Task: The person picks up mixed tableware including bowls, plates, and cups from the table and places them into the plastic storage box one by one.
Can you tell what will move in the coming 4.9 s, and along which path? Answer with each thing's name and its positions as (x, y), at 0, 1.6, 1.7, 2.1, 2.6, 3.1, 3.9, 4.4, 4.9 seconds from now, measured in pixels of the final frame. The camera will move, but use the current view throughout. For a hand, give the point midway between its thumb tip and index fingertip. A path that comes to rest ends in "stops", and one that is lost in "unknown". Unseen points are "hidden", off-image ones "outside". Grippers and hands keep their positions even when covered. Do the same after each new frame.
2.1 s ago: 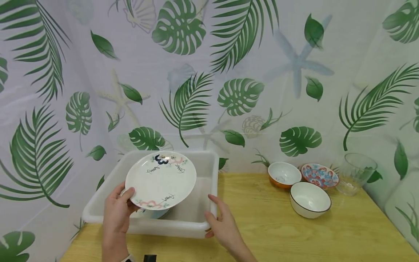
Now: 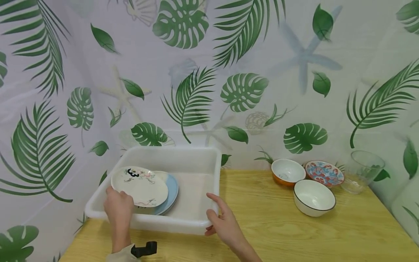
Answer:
left hand: (131, 185) (133, 193) (133, 193) (134, 193) (133, 190) (133, 181) (134, 174) (143, 172) (164, 173)

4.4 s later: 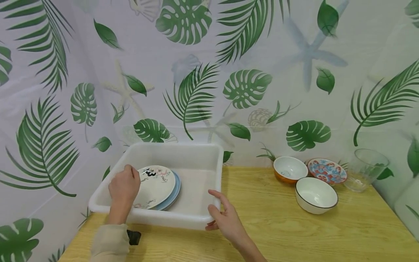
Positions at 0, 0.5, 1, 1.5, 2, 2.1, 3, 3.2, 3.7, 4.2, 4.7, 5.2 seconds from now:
left hand: (146, 169) (167, 170) (181, 172) (194, 171) (191, 172) (190, 172) (193, 173) stops
right hand: (215, 191) (219, 189) (258, 175) (310, 171) (330, 180) (331, 183) (321, 192) stops

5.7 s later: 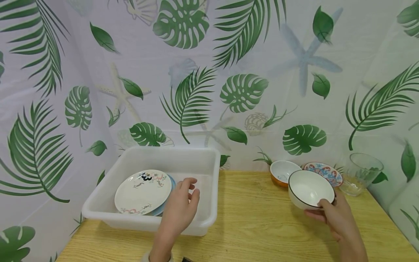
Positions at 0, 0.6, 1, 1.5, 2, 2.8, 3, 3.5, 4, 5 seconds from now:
white bowl with dark rim: (311, 190) (301, 186) (289, 188) (272, 193) (254, 198) (239, 189) (230, 184) (204, 160) (201, 156) (199, 163)
left hand: (205, 181) (220, 184) (231, 186) (242, 187) (241, 186) (230, 174) (225, 169) (206, 149) (201, 150) (198, 163)
right hand: (320, 189) (312, 185) (302, 184) (286, 185) (271, 189) (256, 185) (252, 187) (249, 192) (250, 191) unknown

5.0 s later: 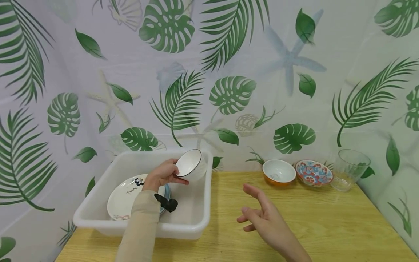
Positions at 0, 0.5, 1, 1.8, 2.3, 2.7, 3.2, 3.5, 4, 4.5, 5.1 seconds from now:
white bowl with dark rim: (191, 165) (191, 172) (192, 173) (192, 178) stops
left hand: (191, 165) (190, 169) (191, 172) (190, 175) (189, 176) (189, 173) (185, 161) (186, 146) (192, 156) (201, 178) (207, 184)

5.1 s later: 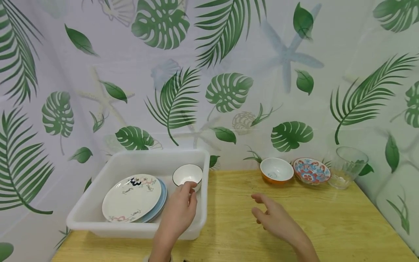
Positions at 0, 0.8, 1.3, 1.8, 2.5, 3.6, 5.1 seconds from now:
orange bowl with white interior: (277, 171) (277, 171) (277, 171) (277, 171) (276, 171) (274, 173) (259, 182)
left hand: (204, 184) (212, 188) (215, 190) (215, 190) (217, 192) stops
right hand: (254, 196) (295, 179) (302, 170) (296, 168) (288, 167) (290, 170) (274, 175)

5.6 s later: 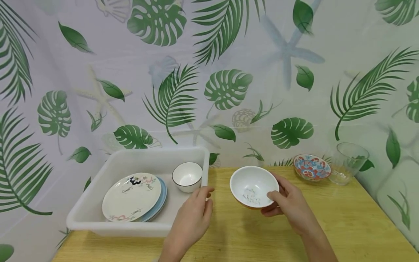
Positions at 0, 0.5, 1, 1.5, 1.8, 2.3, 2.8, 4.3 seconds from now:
orange bowl with white interior: (254, 187) (253, 191) (247, 198) (243, 202) (242, 202) (240, 203) (234, 201) (193, 157)
left hand: (219, 188) (224, 184) (229, 183) (231, 186) (231, 188) (229, 189) (223, 187) (190, 151)
right hand: (270, 178) (268, 179) (263, 184) (259, 186) (257, 187) (256, 185) (254, 183) (205, 214)

